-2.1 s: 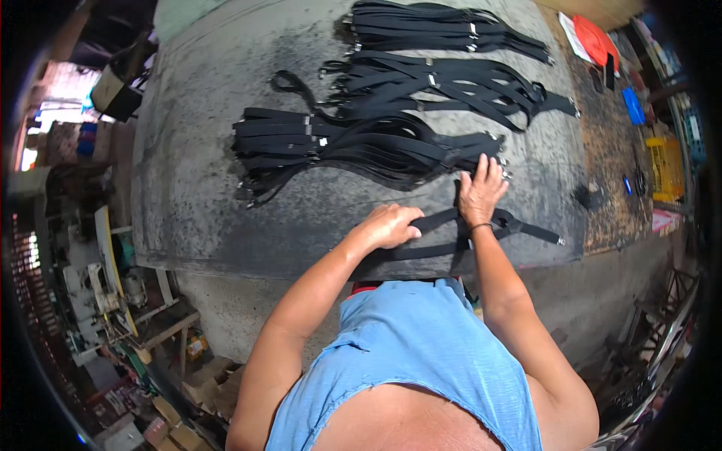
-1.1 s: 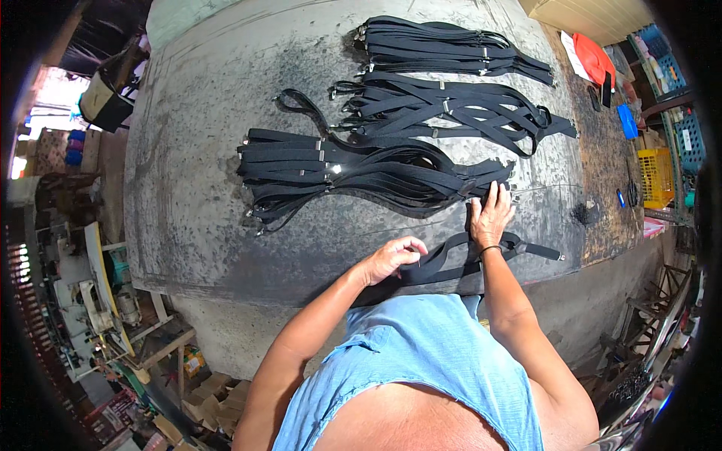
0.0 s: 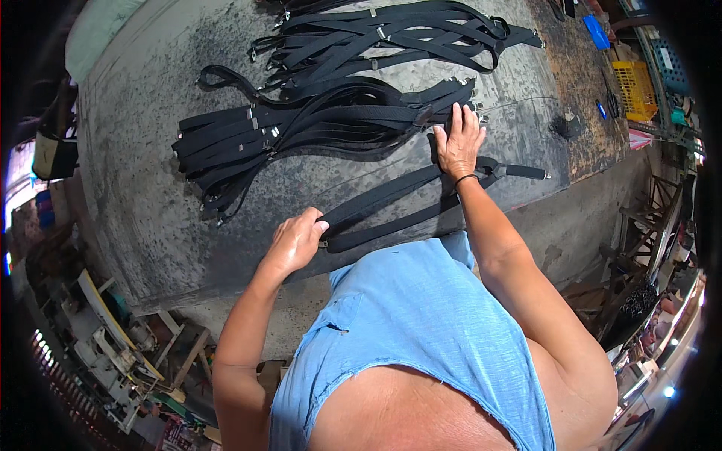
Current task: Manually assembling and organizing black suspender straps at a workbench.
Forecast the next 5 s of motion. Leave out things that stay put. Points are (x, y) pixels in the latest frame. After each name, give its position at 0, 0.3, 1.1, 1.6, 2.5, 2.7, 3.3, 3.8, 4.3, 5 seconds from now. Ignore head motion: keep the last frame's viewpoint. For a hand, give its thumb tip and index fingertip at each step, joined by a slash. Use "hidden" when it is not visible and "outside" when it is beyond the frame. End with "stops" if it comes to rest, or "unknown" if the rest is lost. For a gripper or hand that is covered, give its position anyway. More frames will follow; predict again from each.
black Y-shaped suspenders with metal clips: (408, 184) (408, 191) (414, 179) (421, 169) (468, 107) hidden hidden hidden hidden (501, 24)
left hand: (323, 222)/(318, 213) (329, 244)/(322, 236) (329, 223)/(321, 222) (311, 212)/(303, 211) unknown
right hand: (435, 127)/(456, 105) (435, 130)/(457, 106) (433, 127)/(457, 101) (497, 178)/(507, 161) unknown

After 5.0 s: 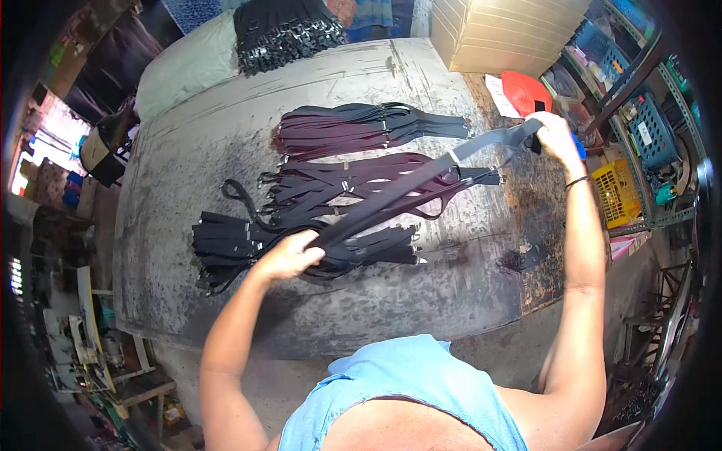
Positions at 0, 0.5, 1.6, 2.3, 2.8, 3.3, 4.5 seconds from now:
black Y-shaped suspenders with metal clips: (423, 177) (372, 112) (374, 117) (370, 120) (370, 120) hidden hidden
black Y-shaped suspenders with metal clips: hidden hidden hidden (384, 183) (379, 187) (358, 184) (215, 315)
left hand: (322, 251)/(322, 246) (274, 138)/(270, 139) (352, 125)/(342, 102) (337, 297)/(329, 285) (376, 272)/(368, 265) (425, 234)/(404, 187) (184, 299)/(168, 281)
right hand: (538, 124)/(528, 118) (474, 118)/(473, 111) (403, 132)/(406, 102) (469, 190)/(469, 184) (453, 203)/(453, 189) (439, 180)/(454, 172) outside/(551, 310)

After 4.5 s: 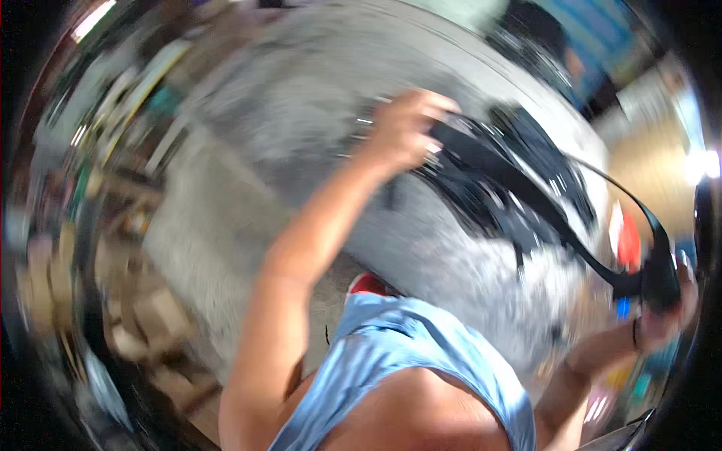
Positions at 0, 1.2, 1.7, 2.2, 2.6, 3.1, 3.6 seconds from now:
black Y-shaped suspenders with metal clips: (530, 194) (458, 266) (451, 259) (458, 252) (451, 255) stops
left hand: (426, 140)/(449, 116) (396, 225)/(399, 212) (393, 229)/(403, 217) (410, 211)/(421, 197) (405, 282)/(404, 277) (399, 271)/(394, 266) (405, 278)/(397, 268)
right hand: (672, 312)/(687, 269) (511, 324)/(519, 331) (513, 325)/(524, 326) (410, 339)/(409, 335) (402, 310)/(395, 304) (326, 214)/(318, 215) (323, 208)/(318, 209)

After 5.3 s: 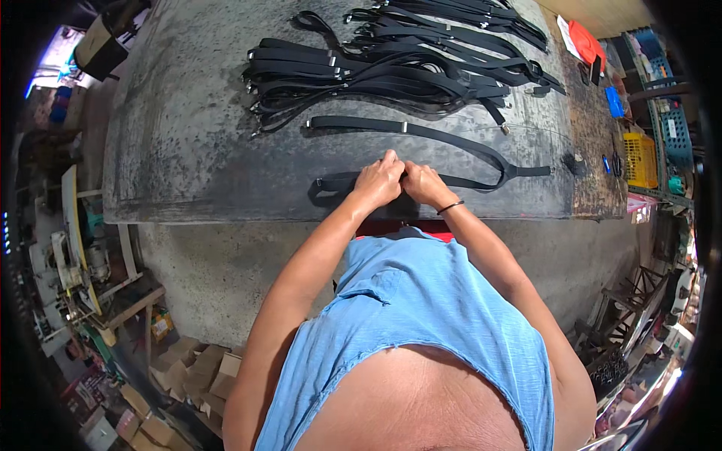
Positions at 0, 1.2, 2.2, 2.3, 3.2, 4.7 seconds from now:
black Y-shaped suspenders with metal clips: (426, 156) (415, 152) (430, 154) (432, 154) (450, 154) (445, 156)
left hand: (393, 180)/(395, 170) (408, 178)/(412, 174) (384, 171)/(375, 173) (377, 171)/(367, 173) (456, 185)/(458, 162) (449, 187)/(449, 171)
right hand: (401, 178)/(402, 172) (414, 170)/(412, 168) (417, 182)/(418, 169) (428, 182)/(429, 169) (458, 183)/(459, 170) (460, 183)/(459, 169)

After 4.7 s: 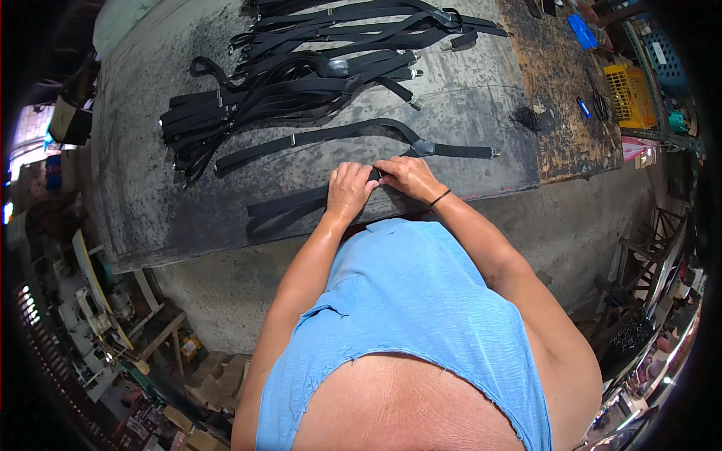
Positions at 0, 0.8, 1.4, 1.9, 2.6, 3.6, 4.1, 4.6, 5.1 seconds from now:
black Y-shaped suspenders with metal clips: (355, 156) (357, 155) (357, 155) (355, 155) (357, 157) (351, 162) (354, 150) (299, 168) (340, 159)
left hand: (374, 185)/(369, 168) (378, 186)/(372, 169) (381, 187)/(374, 170) (382, 188)/(377, 170) (360, 195)/(352, 182) (329, 224)/(330, 217) (344, 218)/(355, 205) (277, 207)/(284, 191) (293, 240)/(300, 227)
right hand: (383, 179)/(379, 164) (388, 179)/(386, 167) (386, 175)/(388, 161) (386, 174)/(394, 162) (389, 174)/(390, 173) (376, 142)/(386, 116) (388, 136)/(401, 112) unknown

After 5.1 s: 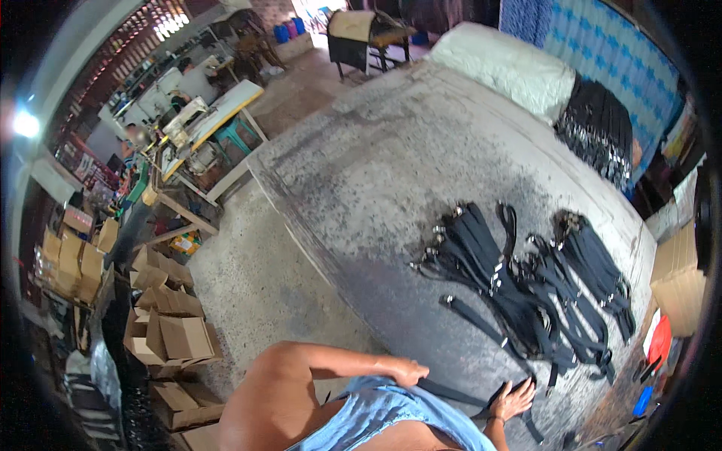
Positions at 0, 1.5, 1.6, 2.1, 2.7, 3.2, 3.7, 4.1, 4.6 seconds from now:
black Y-shaped suspenders with metal clips: (487, 372) (491, 371) (489, 372) (490, 372) (502, 372) (498, 380) (498, 384) (505, 384) (505, 379)
left hand: (413, 381)/(422, 377) (425, 347)/(413, 342) (423, 340)/(417, 334) (474, 335)/(487, 322) (484, 360)/(497, 344) (491, 378)/(499, 362) (487, 381)/(501, 371) (494, 381)/(507, 365) (495, 368)/(503, 353)
right hand: (510, 383)/(531, 379) (502, 380)/(525, 379) (501, 381)/(520, 378) (526, 431)/(538, 427) (510, 379)/(518, 370) (498, 375)/(500, 367) (494, 379)/(498, 377) (504, 385)/(521, 371) (503, 376)/(512, 369)

